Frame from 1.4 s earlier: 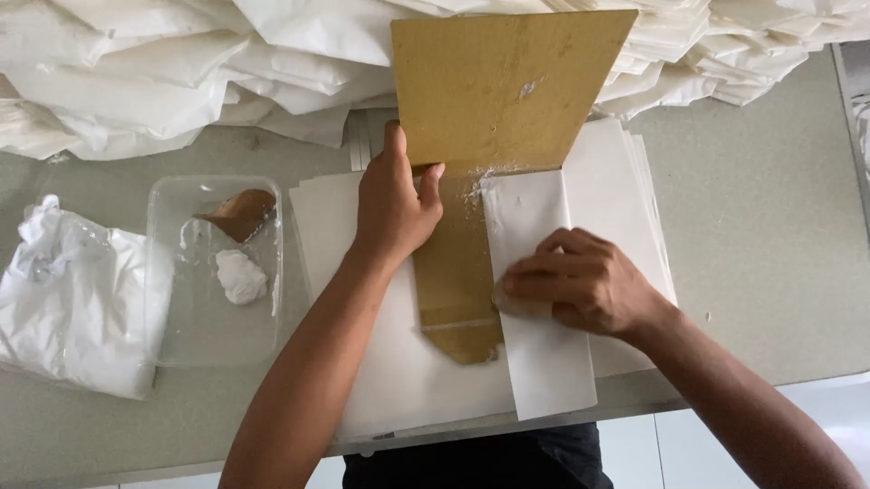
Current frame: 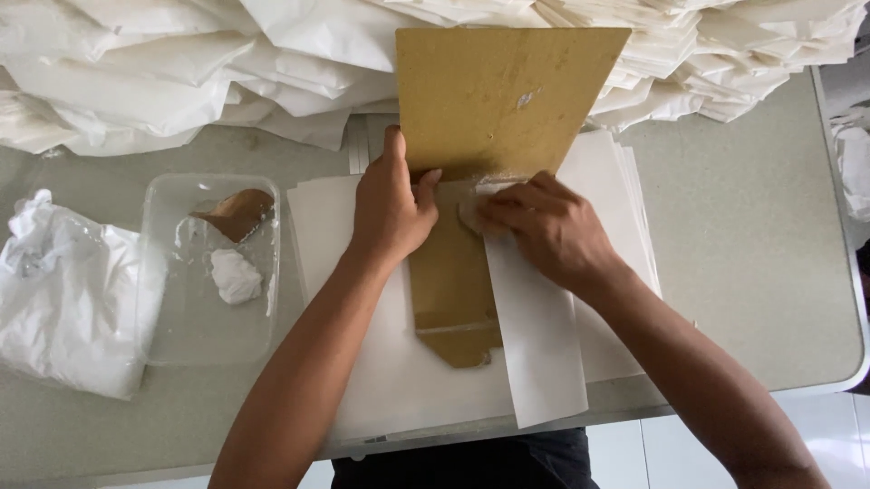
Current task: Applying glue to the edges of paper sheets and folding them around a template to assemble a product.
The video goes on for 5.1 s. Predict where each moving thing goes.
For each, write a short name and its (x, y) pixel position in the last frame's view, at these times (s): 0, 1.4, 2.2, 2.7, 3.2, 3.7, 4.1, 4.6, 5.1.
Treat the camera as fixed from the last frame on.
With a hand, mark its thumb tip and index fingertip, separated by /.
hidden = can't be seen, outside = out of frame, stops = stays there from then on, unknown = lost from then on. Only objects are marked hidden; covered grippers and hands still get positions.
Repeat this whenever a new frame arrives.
small brown glue spreader: (478, 215) (508, 373) (540, 280) (511, 326) (507, 291) (516, 361) (527, 373) (489, 239) (489, 191)
left hand: (432, 172)/(404, 132) (431, 175)/(410, 137) (431, 175)/(409, 139) (430, 174)/(407, 134) (432, 175)/(410, 162) (433, 172)/(409, 158) (433, 172)/(410, 160) (432, 171)/(407, 135) (434, 174)/(407, 136)
right hand: (509, 210)/(486, 213) (533, 356)/(518, 374) (538, 285)/(530, 271) (516, 318)/(510, 335) (536, 272)/(499, 282) (528, 347)/(501, 358) (570, 357)/(526, 379) (507, 234)/(486, 232) (512, 186)/(497, 184)

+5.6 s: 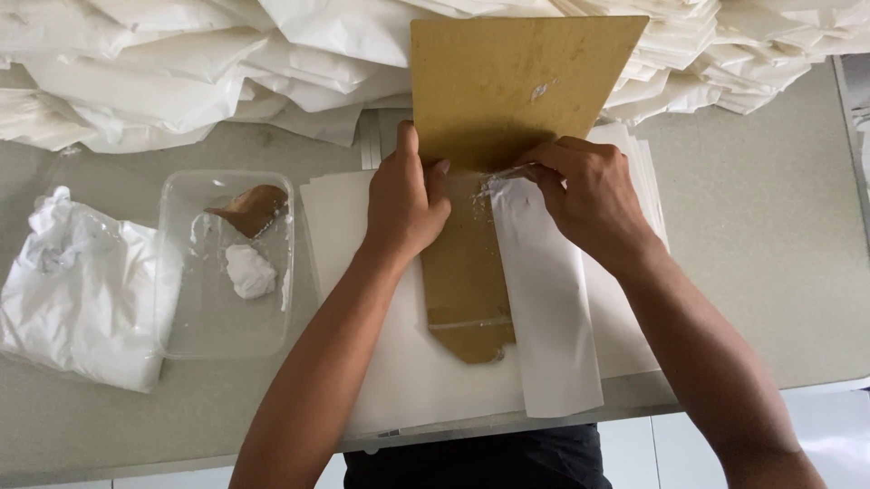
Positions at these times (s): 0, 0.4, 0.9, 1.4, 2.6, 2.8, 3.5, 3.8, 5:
small brown glue spreader: (511, 173) (501, 173) (510, 168) (508, 173) (500, 175) (501, 176) (502, 182) (495, 182) (513, 201)
right hand: (531, 164)/(523, 167) (509, 166)/(502, 167) (518, 163)/(507, 160) (524, 167)/(513, 163) (521, 176)/(507, 166) (518, 178)/(509, 168) (508, 181)/(500, 172) (488, 188)/(481, 175) (541, 200)/(523, 195)

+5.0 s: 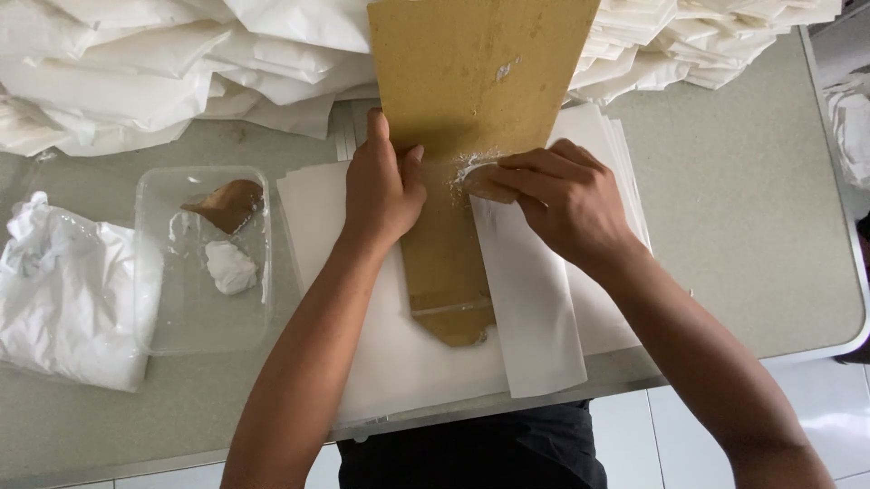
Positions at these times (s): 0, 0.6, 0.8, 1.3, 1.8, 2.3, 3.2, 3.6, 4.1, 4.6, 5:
folded white paper sheet: (514, 285) (514, 285) (514, 285) (514, 285) (514, 285) (514, 285) (504, 234) (503, 235) (506, 277) stops
small brown glue spreader: (488, 183) (500, 306) (506, 355) (497, 350) (254, 263) (254, 246) stops
left hand: (412, 150)/(392, 120) (413, 151)/(393, 120) (414, 150)/(396, 137) (417, 151)/(400, 135) (421, 146)/(407, 144) (420, 147)/(399, 144) (413, 146)/(397, 136) (417, 144)/(402, 128) (395, 139)/(381, 93) (385, 230)/(348, 151) (354, 209)/(340, 172)
right hand: (514, 180)/(495, 177) (512, 307)/(512, 311) (510, 345)/(516, 369) (515, 359)/(487, 361) (273, 223)/(272, 251) (284, 232)/(237, 235) (493, 369)/(469, 286) (494, 385)/(470, 294) (527, 154)/(523, 130) (543, 139)/(532, 112) (533, 147)/(533, 128)

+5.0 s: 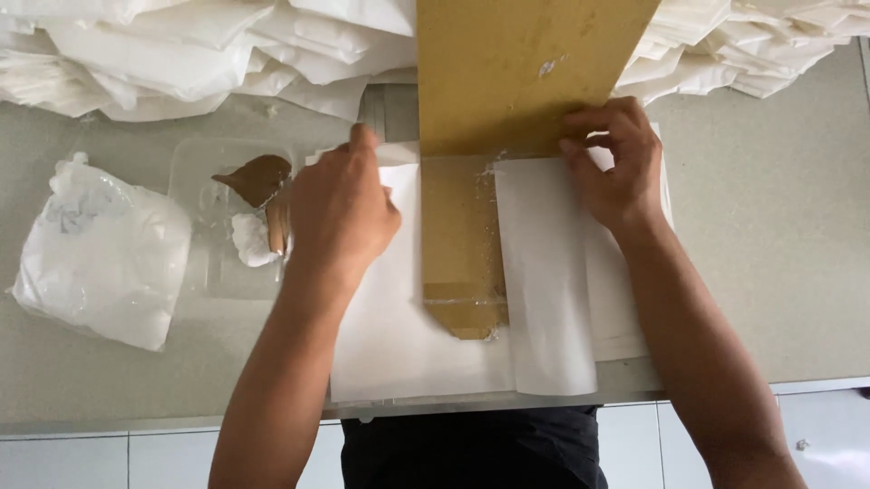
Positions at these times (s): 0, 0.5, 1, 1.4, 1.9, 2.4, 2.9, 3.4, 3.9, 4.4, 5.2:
folded white paper sheet: (519, 277) (516, 277) (510, 282) (509, 280) (519, 284) (512, 282) (518, 282) (515, 281) (544, 279) (511, 276) (508, 278)
left hand: (377, 194)/(366, 156) (386, 179)/(375, 145) (480, 180)/(490, 153) (489, 179)/(496, 157) (470, 174)/(474, 155) (472, 176)/(477, 159) (474, 177)/(477, 160) (475, 175)/(481, 156) (472, 175)/(477, 159) (474, 173)/(479, 157) (485, 179)/(488, 166)
right hand: (563, 145)/(565, 125) (550, 150)/(558, 140) (551, 152)/(559, 143) (548, 155)/(560, 147) (498, 234)/(497, 221) (484, 231)/(511, 223) (489, 212)/(521, 215) (502, 212)/(509, 200) (546, 204)/(542, 172) (545, 171)/(545, 152) (541, 176)/(550, 156)

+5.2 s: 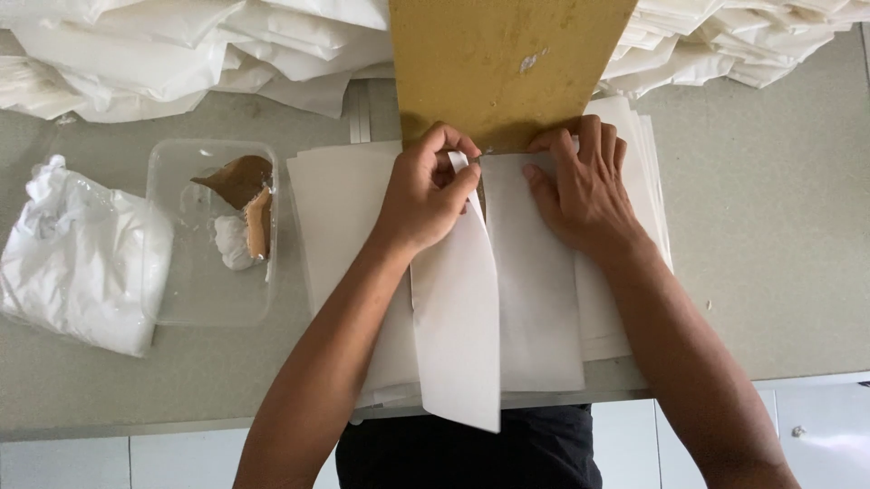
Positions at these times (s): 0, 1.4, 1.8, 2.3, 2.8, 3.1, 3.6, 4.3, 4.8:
hinged tan cardboard template: (493, 120) (489, 120) (490, 120) (489, 121) (488, 122) (487, 121) (485, 122) (489, 119) (491, 203)
folded white paper sheet: (496, 278) (496, 281) (495, 282) (498, 282) (493, 273) (497, 277) (504, 271) (498, 280) (503, 335)
left hand: (471, 178)/(474, 164) (490, 185)/(487, 168) (480, 219)/(486, 205) (491, 259)/(493, 255) (526, 427)/(478, 423) (481, 266)/(505, 232) (487, 303)/(504, 275) (451, 242)/(443, 182) (453, 226)/(430, 181)
right hand: (530, 173)/(539, 152) (515, 181)/(540, 156) (526, 171)/(542, 155) (532, 170)/(544, 155) (535, 168)/(544, 151) (534, 168)/(543, 151) (536, 169)/(543, 151) (538, 168)/(548, 150) (570, 144)/(573, 130)

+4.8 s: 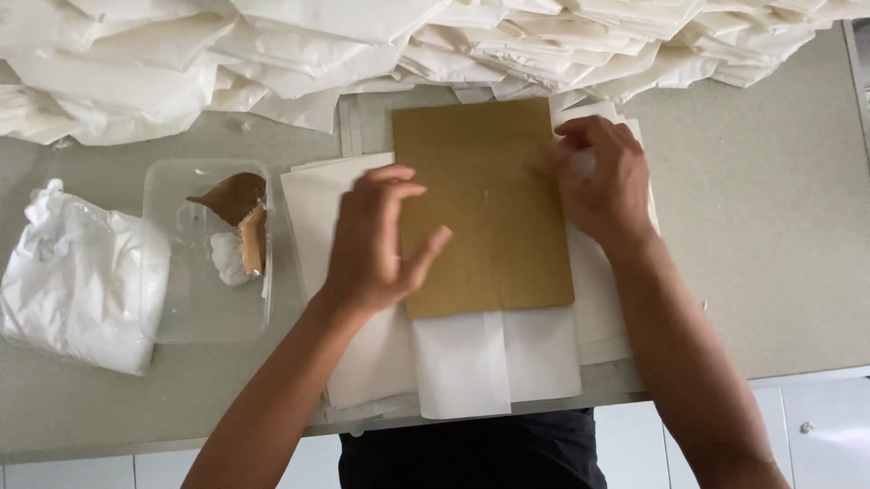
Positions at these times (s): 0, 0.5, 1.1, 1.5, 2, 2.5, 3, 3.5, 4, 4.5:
hinged tan cardboard template: (484, 209) (486, 209) (470, 221) (479, 306) stops
folded white paper sheet: (498, 340) (496, 351) (630, 305) (471, 152) (456, 165) (446, 158) (455, 165) (465, 169) (435, 140) (477, 164)
small brown glue spreader: (252, 240) (252, 240) (252, 240) (252, 240) (252, 240) (252, 240) (252, 240) (252, 240) (252, 240) (237, 252)
left hand: (444, 233)/(420, 190) (435, 220)/(416, 180) (337, 176)/(371, 199) (357, 172)/(364, 213) (432, 222)/(418, 225) (446, 224)/(454, 200) (447, 226)/(444, 178) (451, 228)/(446, 184) (466, 215)/(461, 178) (472, 214)/(476, 177)
right hand: (558, 149)/(560, 134) (539, 165)/(559, 113) (476, 121)/(471, 108) (394, 380)/(384, 338) (417, 330)/(413, 309) (459, 172)/(452, 152) (461, 122)/(454, 112) (501, 168)/(494, 166) (437, 165)/(420, 161) (218, 216)/(223, 233)

